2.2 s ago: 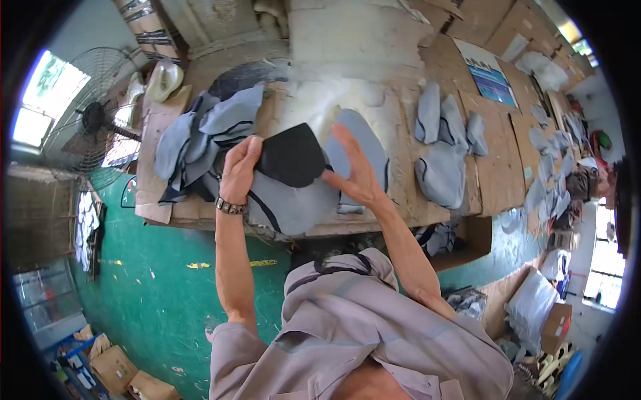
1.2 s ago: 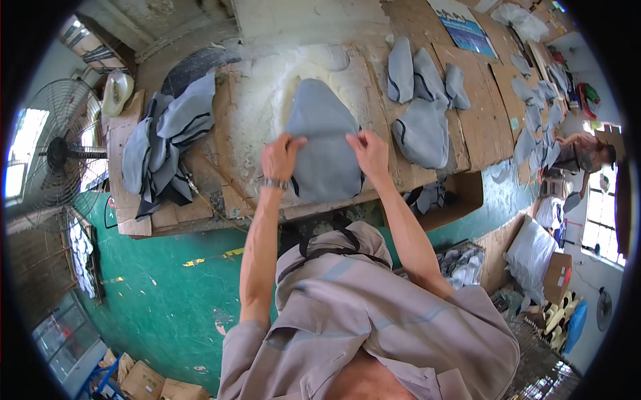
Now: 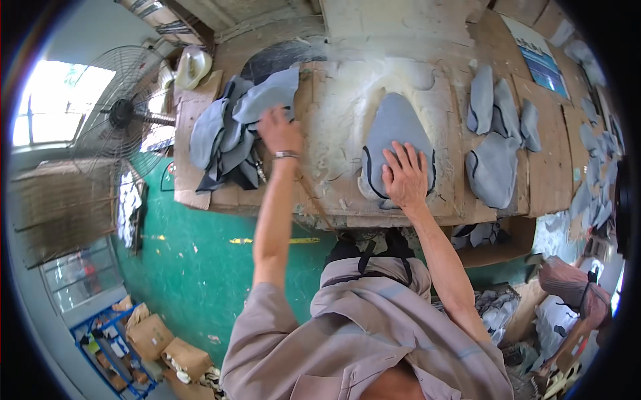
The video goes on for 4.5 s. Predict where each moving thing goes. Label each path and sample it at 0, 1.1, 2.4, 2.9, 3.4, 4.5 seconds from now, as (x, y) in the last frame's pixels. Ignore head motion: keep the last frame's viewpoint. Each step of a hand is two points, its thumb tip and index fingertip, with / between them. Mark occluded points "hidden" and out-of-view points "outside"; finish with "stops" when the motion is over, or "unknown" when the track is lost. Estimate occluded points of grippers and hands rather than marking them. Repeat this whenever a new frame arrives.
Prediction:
grey seat cover with black trim: (265, 97) (354, 108) (385, 147) (401, 143) (401, 143) hidden
grey seat cover with black trim: hidden (260, 111) (260, 111) (272, 102) (282, 145) (399, 165)
left hand: (298, 122)/(282, 106) (298, 160)/(341, 137) (347, 146)/(344, 150) (268, 119)/(272, 129) (298, 131)/(296, 125) (361, 186)/(364, 191)
right hand: (390, 168)/(391, 153) (418, 101)/(402, 99) (428, 150)/(433, 147) (401, 167)/(400, 153) (389, 169)/(394, 152) (441, 169)/(436, 180)

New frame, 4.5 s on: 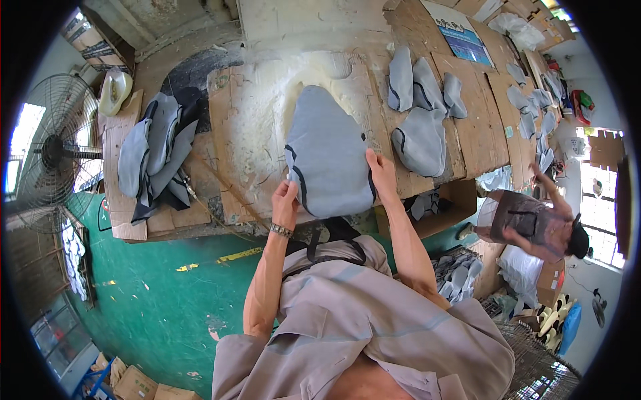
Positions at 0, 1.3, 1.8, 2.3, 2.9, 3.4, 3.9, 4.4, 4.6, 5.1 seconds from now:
grey seat cover with black trim: (327, 153) (325, 137) stops
bunch of grey and black seat covers: (152, 148) (152, 148) (126, 150) (123, 163) stops
black and grey seat cover: (188, 108) (188, 108) (188, 108) (188, 108) (161, 115) (137, 166) stops
left hand: (293, 182)/(296, 186) (188, 163)/(164, 143) (116, 176)/(112, 166) (141, 184)/(126, 171) (147, 138)/(141, 135) (99, 201)/(91, 203) (193, 176)/(175, 165) (175, 185)/(173, 173) (186, 176)/(176, 172) (187, 166)/(178, 164)
right hand: (370, 150)/(366, 162) (322, 157)/(319, 144) (327, 158)/(321, 145) stops

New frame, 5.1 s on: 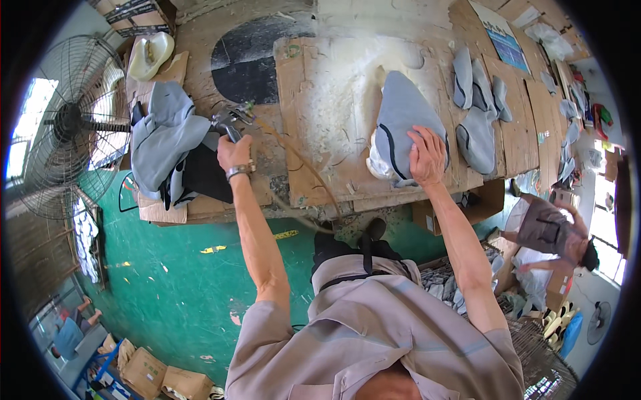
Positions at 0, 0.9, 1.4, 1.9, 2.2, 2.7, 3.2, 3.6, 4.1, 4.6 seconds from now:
metal spray gun with green ring: (230, 122) (537, 279) (547, 323) (535, 351) (520, 354) (491, 373) outside outside (457, 399) (488, 369)
left hand: (249, 140)/(236, 138) (459, 266)/(450, 250) (393, 253)/(393, 244) (318, 272)/(319, 268) (317, 271)/(318, 267) (313, 261)/(313, 257) (303, 259)/(303, 255) (315, 210)/(316, 204) (400, 138)/(399, 122) (393, 129)/(394, 112)
right hand: (417, 147)/(414, 133) (483, 253)/(499, 232) (499, 306)/(517, 284) (507, 331)/(526, 315) (503, 348)/(519, 321) (481, 370)/(503, 348) (443, 392)/(474, 373) (434, 399)/(451, 392) (451, 389)/(468, 378) (468, 368)/(485, 354)

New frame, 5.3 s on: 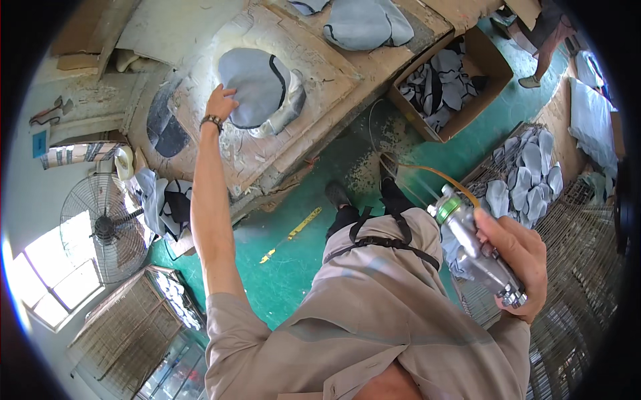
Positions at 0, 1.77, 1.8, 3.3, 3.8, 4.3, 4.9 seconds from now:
grey seat cover with black trim: (252, 87) (188, 147) (188, 147) (246, 65) outside (419, 8) (419, 8)
metal spray gun with green ring: (477, 247) (401, 272) (398, 281) (470, 232) (512, 160) (506, 171) (357, 253)
left hand: (236, 103)/(235, 89) (255, 186)/(251, 181) (247, 182)/(243, 177) (220, 76)/(215, 74) outside (393, 138)/(391, 133) (310, 235)/(312, 234)
right hand: (479, 269)/(479, 210) (407, 293)/(409, 220) (406, 287)/(412, 209) (461, 261)/(472, 183) (509, 190)/(519, 126) (504, 197)/(498, 118) (366, 275)/(347, 189)

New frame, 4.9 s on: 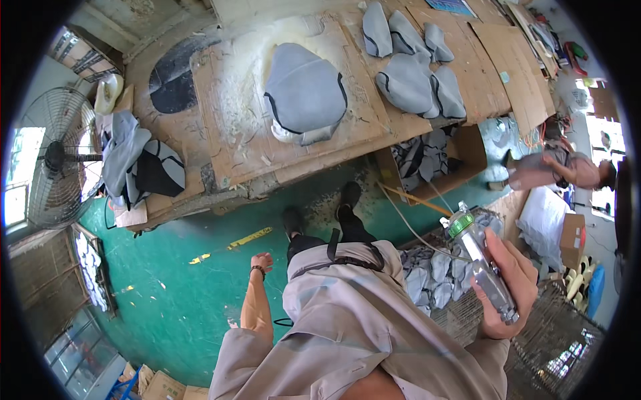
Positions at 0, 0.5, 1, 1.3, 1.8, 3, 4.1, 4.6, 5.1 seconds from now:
metal spray gun with green ring: (481, 264) (385, 312) (301, 371) (309, 394) (402, 372) (522, 232) (514, 253) (525, 248) (518, 255)
left hand: (268, 254)/(270, 253) (257, 237)/(260, 234) (262, 255)/(265, 253) (253, 210)/(252, 205) (294, 101)/(290, 87) (267, 155)/(265, 136) (277, 211)/(275, 204) (282, 121)/(279, 104) (281, 100)/(275, 95)
right hand: (474, 280)/(495, 227) (363, 322)/(407, 266) (311, 373)/(297, 351) (322, 394)/(305, 376) (407, 375)/(417, 350) (523, 250)/(523, 206) (509, 260)/(525, 221) (524, 263)/(525, 231) (522, 267)/(517, 241)

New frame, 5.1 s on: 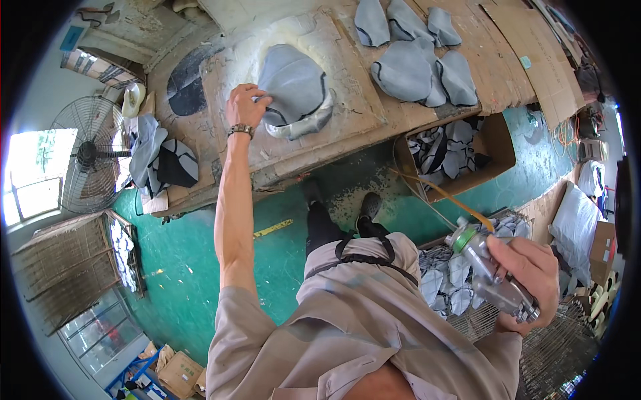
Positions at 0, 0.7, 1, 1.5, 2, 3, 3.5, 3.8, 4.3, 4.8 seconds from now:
grey seat cover with black trim: (291, 84) (211, 63) (193, 56) (204, 81) stops
bunch of grey and black seat covers: (146, 150) (146, 150) (146, 150) (143, 154) (138, 161) (146, 154) (146, 164) stops
metal spray gun with green ring: (492, 273) (364, 215) (302, 193) (259, 169) (233, 160) (228, 175) (331, 183) (418, 258) (398, 297) (230, 329)
left hand: (268, 100)/(264, 95) (179, 63)/(176, 60) (174, 72)/(167, 68) (176, 170)/(163, 150) (136, 169)/(130, 165) (150, 157)/(143, 153) (223, 203)/(213, 194) (293, 267)/(289, 262) (281, 241)/(280, 237) (277, 248)/(278, 246)
right hand: (497, 290)/(493, 253) (365, 242)/(375, 177) (304, 216)/(301, 156) (260, 188)/(260, 144) (235, 176)/(232, 138) (233, 195)/(225, 150) (336, 214)/(322, 139) (414, 269)/(422, 210) (400, 310)/(409, 259) (237, 335)/(220, 302)

